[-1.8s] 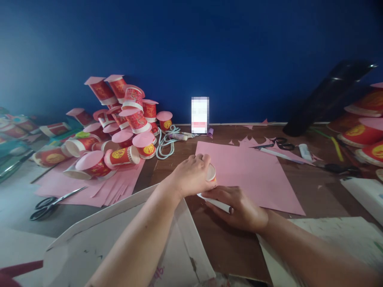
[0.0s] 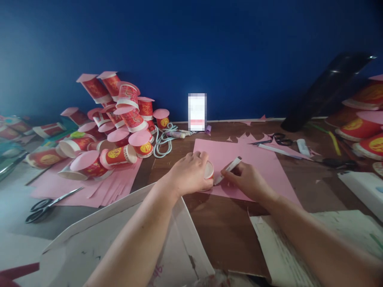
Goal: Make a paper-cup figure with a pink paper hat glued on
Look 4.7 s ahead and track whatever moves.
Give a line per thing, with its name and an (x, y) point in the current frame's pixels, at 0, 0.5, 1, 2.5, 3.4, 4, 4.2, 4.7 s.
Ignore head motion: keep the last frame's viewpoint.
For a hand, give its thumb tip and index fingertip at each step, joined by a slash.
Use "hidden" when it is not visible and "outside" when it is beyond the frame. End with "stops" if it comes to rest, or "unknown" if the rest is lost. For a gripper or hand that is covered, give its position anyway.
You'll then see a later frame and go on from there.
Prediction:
red paper cup: (208, 171) (209, 172) (209, 172) (210, 172) (210, 172) (183, 140) (181, 141) (180, 138)
white marker pen: (228, 170) (229, 160) (220, 152) hidden (191, 136) (246, 153) stops
left hand: (211, 177)/(206, 164) (211, 177)/(206, 164) (211, 177)/(207, 163) (214, 177)/(206, 164) (212, 178)/(206, 164) (188, 140)/(177, 125) (185, 141)/(174, 126) (184, 138)/(169, 122)
right hand: (223, 170)/(226, 176) (223, 161)/(228, 168) (215, 157)/(217, 162) unknown

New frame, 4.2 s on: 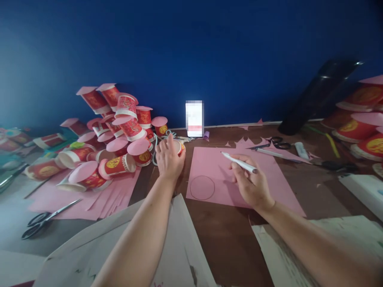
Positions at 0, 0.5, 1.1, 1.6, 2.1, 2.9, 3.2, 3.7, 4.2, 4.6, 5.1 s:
red paper cup: (178, 149) (178, 145) (164, 148) (161, 155) stops
white marker pen: (239, 163) (244, 159) (243, 161) (241, 159) (283, 152) (292, 160) stops
black-handled scissors: (272, 144) (272, 144) (272, 144) (272, 144) (272, 144) (269, 142) (273, 134) (243, 166) (238, 169) stops
left hand: (183, 148)/(171, 134) (181, 146)/(165, 131) (174, 148)/(169, 137) (197, 157)/(194, 155) (200, 165)/(195, 163) (199, 165)/(195, 163) (199, 165)/(195, 165) (198, 167)/(195, 163) (198, 168)/(191, 159) (204, 164)/(198, 163) (216, 165)/(214, 170)
right hand: (233, 164)/(231, 158) (233, 165)/(229, 158) (232, 166)/(229, 159) (230, 167)/(227, 159) (278, 160)/(285, 153) (282, 142)/(275, 142) (273, 138)/(281, 141) (238, 180)/(237, 174) (236, 181)/(234, 178) stops

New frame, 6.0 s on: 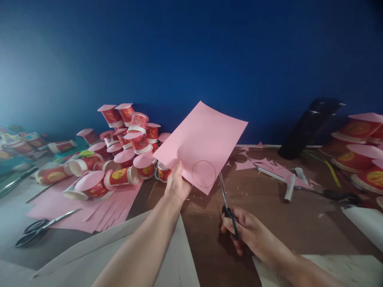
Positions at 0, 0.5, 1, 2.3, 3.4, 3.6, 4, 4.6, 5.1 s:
red paper cup: (163, 173) (163, 173) (163, 173) (174, 170) (178, 163) (195, 167) (223, 187) (221, 194) (222, 196)
white marker pen: (290, 188) (290, 188) (290, 188) (290, 188) (287, 196) (287, 191) (288, 177) (271, 189) (268, 190)
pink paper sheet: (202, 147) (199, 147) (222, 165) (237, 182) stops
black-handled scissors: (227, 209) (228, 209) (266, 182) hidden (315, 196) stops
left hand: (183, 158)/(188, 152) (182, 157)/(187, 152) (198, 167)/(201, 168) (178, 172)/(169, 162) (180, 162)/(170, 149) (194, 164)/(185, 151) (226, 187)/(219, 167) (229, 196)/(219, 175) (231, 203)/(222, 179)
right hand: (222, 216)/(225, 223) (222, 212)/(227, 222) (256, 185)/(254, 192) unknown

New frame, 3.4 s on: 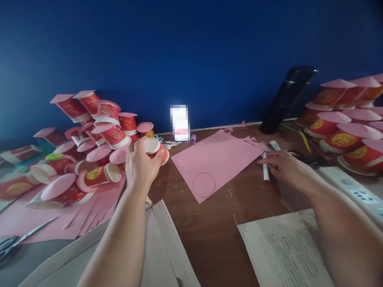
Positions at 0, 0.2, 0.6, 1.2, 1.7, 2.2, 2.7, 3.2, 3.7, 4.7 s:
red paper cup: (157, 151) (175, 153) (205, 168) (204, 176) (205, 179) stops
white marker pen: (265, 167) (265, 163) (264, 148) (248, 164) (245, 165) (243, 167) (241, 167) (240, 168) (244, 178) (227, 187)
left hand: (161, 151)/(148, 138) (174, 151)/(164, 138) (210, 168)/(201, 149) (213, 177)/(202, 158) (215, 183)/(205, 161) (214, 187)/(206, 165) (215, 189)/(206, 167) (214, 188)/(206, 168) stops

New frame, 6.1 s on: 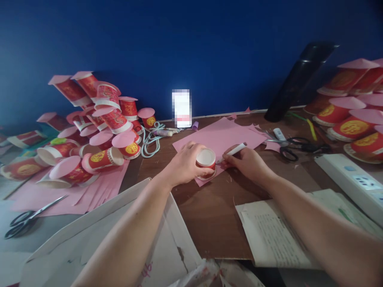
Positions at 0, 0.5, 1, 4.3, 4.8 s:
red paper cup: (206, 163) (197, 148) (166, 138) (158, 141) (158, 141)
white marker pen: (232, 153) (239, 148) (238, 151) (264, 167) (264, 167)
pink paper sheet: (220, 143) (220, 143) (220, 143) (238, 143) (221, 135)
black-handled scissors: (283, 144) (283, 144) (283, 144) (290, 144) (291, 144)
left hand: (213, 171)/(210, 154) (201, 153)/(194, 135) (172, 140)/(159, 124) (209, 154)/(211, 156) (192, 138)/(192, 140)
right hand: (223, 155)/(225, 156) (230, 150)/(231, 153) (229, 152)/(229, 156) (280, 151)/(285, 151) unknown

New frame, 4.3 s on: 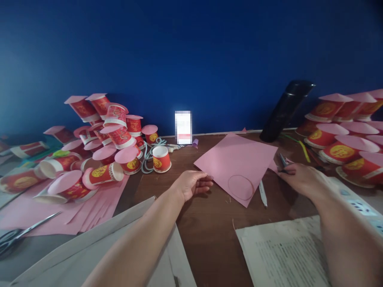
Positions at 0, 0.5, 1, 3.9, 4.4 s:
pink paper sheet: (236, 165) (219, 157) (220, 161) (206, 157) (206, 157)
black-handled scissors: (285, 165) (286, 166) (286, 166) (227, 185) (227, 184)
left hand: (208, 173)/(210, 175) (192, 156)/(192, 158) (207, 164)/(208, 165) (195, 158)/(207, 161) (196, 158)/(203, 159)

